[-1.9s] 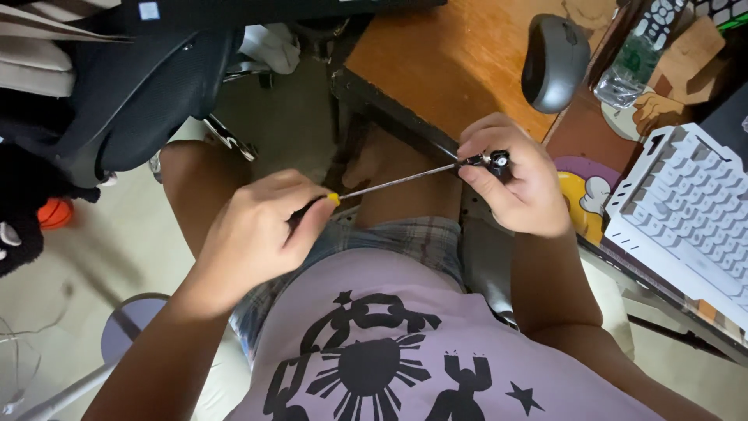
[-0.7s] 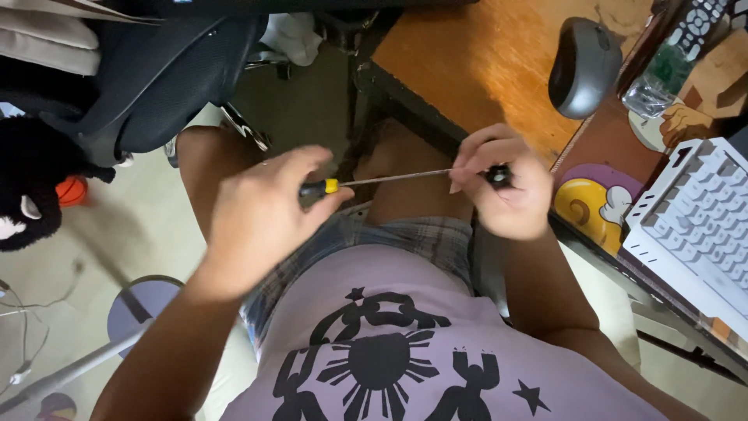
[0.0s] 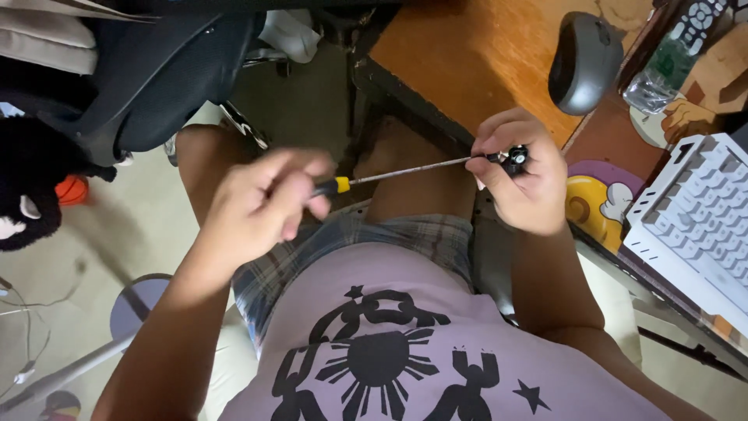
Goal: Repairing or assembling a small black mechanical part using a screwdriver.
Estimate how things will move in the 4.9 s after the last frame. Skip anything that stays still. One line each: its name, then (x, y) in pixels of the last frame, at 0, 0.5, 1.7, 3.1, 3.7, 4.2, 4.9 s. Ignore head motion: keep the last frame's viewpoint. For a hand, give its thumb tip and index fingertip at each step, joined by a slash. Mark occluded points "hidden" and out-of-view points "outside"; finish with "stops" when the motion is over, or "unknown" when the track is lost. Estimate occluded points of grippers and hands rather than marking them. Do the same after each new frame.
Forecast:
screwdriver with black and yellow handle: (372, 179) (370, 179) (356, 178) (455, 167) (459, 139) (457, 120) (453, 135)
small black mechanical part: (511, 158) (509, 155) (491, 152) (445, 154) (467, 162) (455, 161) (435, 153)
left hand: (321, 202)/(314, 153) (339, 200)/(316, 167) (331, 195)/(317, 185) (430, 191)/(422, 137) (433, 183)/(432, 144) (440, 183)/(436, 151) (420, 174)/(418, 150)
right hand: (472, 161)/(493, 148) (469, 158)/(491, 147) (462, 159)/(476, 139) (456, 169)/(440, 128) (479, 174)/(468, 145) (482, 164)/(459, 145) (459, 150)/(437, 136)

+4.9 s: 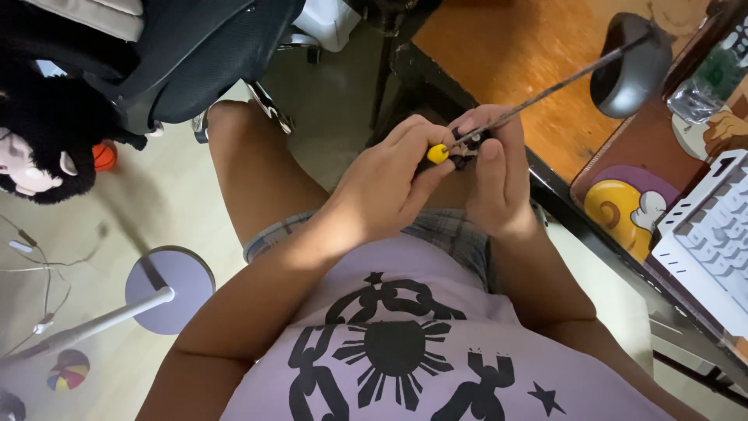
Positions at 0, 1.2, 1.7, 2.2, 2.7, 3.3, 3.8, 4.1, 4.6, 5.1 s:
screwdriver with black and yellow handle: (485, 127) (463, 126) (453, 126) (454, 127) (450, 122) (430, 121) (440, 128) (399, 114) (392, 111) (383, 96)
small black mechanical part: (464, 145) (438, 165) (434, 166) (431, 168) (426, 166) (431, 167) (425, 185) (417, 166) (418, 159) (426, 156)
left hand: (447, 166)/(447, 141) (419, 174)/(417, 147) (411, 175)/(408, 149) (409, 178)/(405, 150) (407, 175)/(405, 148) (414, 182)/(406, 141) (412, 182)/(415, 163) (401, 162)/(410, 141) (399, 147)/(398, 141) (403, 142)/(398, 125)
right hand: (489, 144)/(467, 129) (447, 173)/(458, 153) (450, 171)/(459, 149) (443, 175)/(454, 154) (439, 173)/(451, 149) (451, 179)/(454, 155) (435, 199)/(440, 184) (439, 179)/(440, 166) (428, 174)/(436, 160) (431, 177)/(432, 130)

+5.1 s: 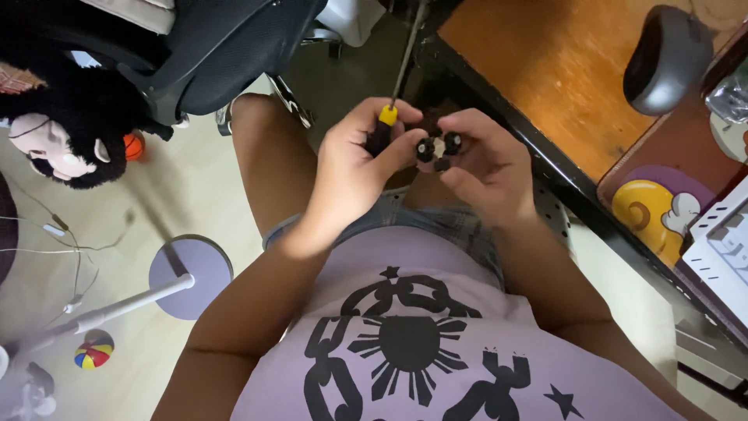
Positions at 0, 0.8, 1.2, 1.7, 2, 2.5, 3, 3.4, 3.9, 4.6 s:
screwdriver with black and yellow handle: (397, 89) (411, 167) (410, 171) (411, 172) (410, 172) (408, 182) (411, 177) (408, 186) (407, 164) (424, 161)
small black mechanical part: (438, 149) (521, 102) (527, 113) (534, 101) (537, 101) (538, 111) (544, 107) (539, 120) (550, 112) (557, 107)
left hand: (416, 135)/(412, 118) (377, 198)/(399, 158) (372, 200)/(398, 162) (371, 203)/(398, 164) (369, 203)/(397, 163) (359, 201)/(394, 182) (381, 206)/(403, 180) (371, 202)/(381, 203) (393, 211)/(397, 190) (384, 177)/(387, 166)
right hand: (443, 170)/(445, 123) (510, 123)/(538, 73) (518, 132)/(538, 95) (542, 118)/(556, 76) (528, 117)/(550, 84) (526, 129)/(557, 98) (530, 126)/(558, 93) (526, 133)/(553, 100) (537, 125)/(559, 96) (546, 120)/(568, 87)

